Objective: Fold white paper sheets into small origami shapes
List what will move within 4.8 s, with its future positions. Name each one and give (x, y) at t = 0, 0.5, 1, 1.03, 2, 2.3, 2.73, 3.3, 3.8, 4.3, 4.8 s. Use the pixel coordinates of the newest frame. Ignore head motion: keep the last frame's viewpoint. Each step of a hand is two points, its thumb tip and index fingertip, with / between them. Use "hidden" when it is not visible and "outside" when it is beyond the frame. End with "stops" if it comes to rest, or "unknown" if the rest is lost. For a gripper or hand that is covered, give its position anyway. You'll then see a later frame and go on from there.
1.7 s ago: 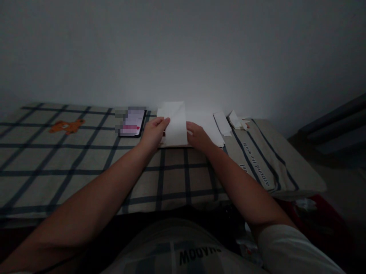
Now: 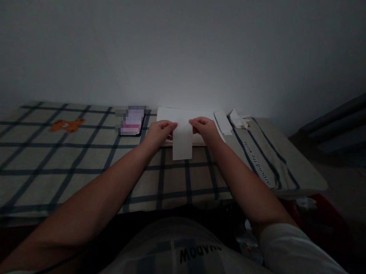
left hand: (178, 123)/(176, 129) (179, 122)/(178, 125) (185, 130)/(183, 132) (185, 130)/(182, 132) (183, 129)/(175, 131) (184, 130)/(176, 131) (182, 125)/(176, 131) (182, 127)/(175, 131) stops
right hand: (189, 121)/(191, 124) (188, 121)/(192, 125) (184, 125)/(188, 128) (184, 124)/(188, 128) (182, 127)/(182, 128) (182, 127)/(182, 129) (183, 126)/(183, 128) (183, 127)/(183, 129) (182, 127)/(182, 129) stops

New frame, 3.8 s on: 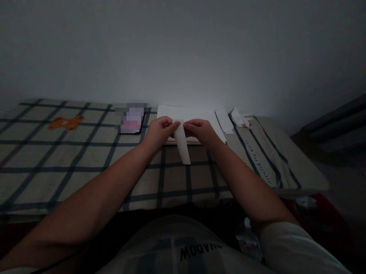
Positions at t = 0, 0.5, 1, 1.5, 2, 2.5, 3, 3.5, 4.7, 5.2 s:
folded white paper strip: (181, 142) (180, 143) (180, 143) (179, 143) (178, 142) (183, 135) (180, 133) (185, 135) (183, 120) (185, 119)
left hand: (181, 124)/(173, 128) (182, 126)/(173, 129) (182, 126)/(173, 129) (182, 124)/(175, 127) (181, 120)/(176, 128) (180, 119)/(179, 123) (178, 118)/(178, 120) (180, 122)/(178, 118) (175, 120)/(175, 122) (172, 124)/(177, 118)
right hand: (183, 125)/(182, 127) (182, 126)/(182, 128) (181, 127)/(182, 129) (182, 128)/(181, 129) (183, 126)/(183, 128) (188, 121)/(190, 123) (189, 120)/(188, 122) (190, 120)/(191, 123) (195, 118)/(196, 114) (202, 119)/(201, 115)

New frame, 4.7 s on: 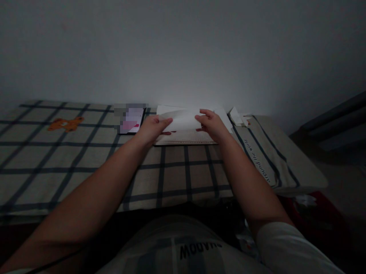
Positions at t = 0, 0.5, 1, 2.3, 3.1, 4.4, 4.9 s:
folded white paper strip: (182, 120) (184, 119) (175, 144) (180, 142) (181, 144) (183, 141) (181, 138)
left hand: (174, 120)/(174, 122) (172, 124)/(176, 118) (185, 134)/(188, 140) (184, 125)/(181, 131) (183, 125)/(177, 129) (185, 128)/(179, 132) (182, 125)/(175, 129)
right hand: (194, 118)/(195, 114) (201, 119)/(199, 115) (189, 129)/(185, 129) (184, 124)/(186, 127) (183, 126)/(184, 130) (185, 122)/(186, 127) (183, 126)/(184, 129)

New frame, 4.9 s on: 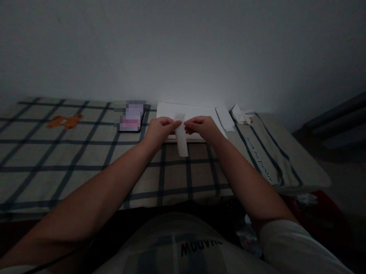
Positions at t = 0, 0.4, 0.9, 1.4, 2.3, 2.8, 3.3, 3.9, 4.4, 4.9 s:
left hand: (183, 122)/(176, 127) (182, 122)/(174, 127) (180, 118)/(179, 122) (179, 118)/(178, 121) (176, 118)/(173, 122) (177, 116)/(175, 119) (177, 119)/(177, 119) (180, 118)/(176, 121) (185, 126)/(182, 129) (186, 127)/(181, 129)

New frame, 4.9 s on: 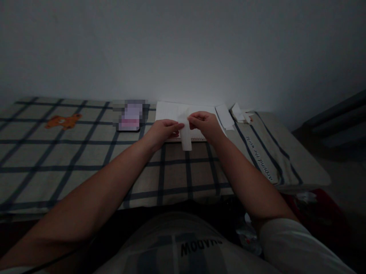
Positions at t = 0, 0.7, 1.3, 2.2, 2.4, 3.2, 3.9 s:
folded white paper strip: (185, 130) (182, 126) (183, 122) (182, 120) (181, 117) (184, 114) (181, 110)
left hand: (185, 126)/(181, 128) (184, 122)/(178, 126) (183, 121)/(181, 125) (182, 121)/(178, 124) (180, 120)/(177, 122) (183, 122)/(179, 125) (179, 119)/(177, 121)

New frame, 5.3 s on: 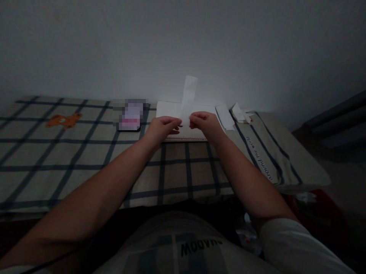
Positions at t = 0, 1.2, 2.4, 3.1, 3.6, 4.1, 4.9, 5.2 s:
folded white paper strip: (188, 102) (184, 109) (182, 121) (181, 126) (182, 130) (183, 134) (181, 138) (182, 139)
right hand: (189, 117)/(190, 121) (186, 120)/(187, 123) (185, 121)/(185, 122) (185, 123)/(185, 124) stops

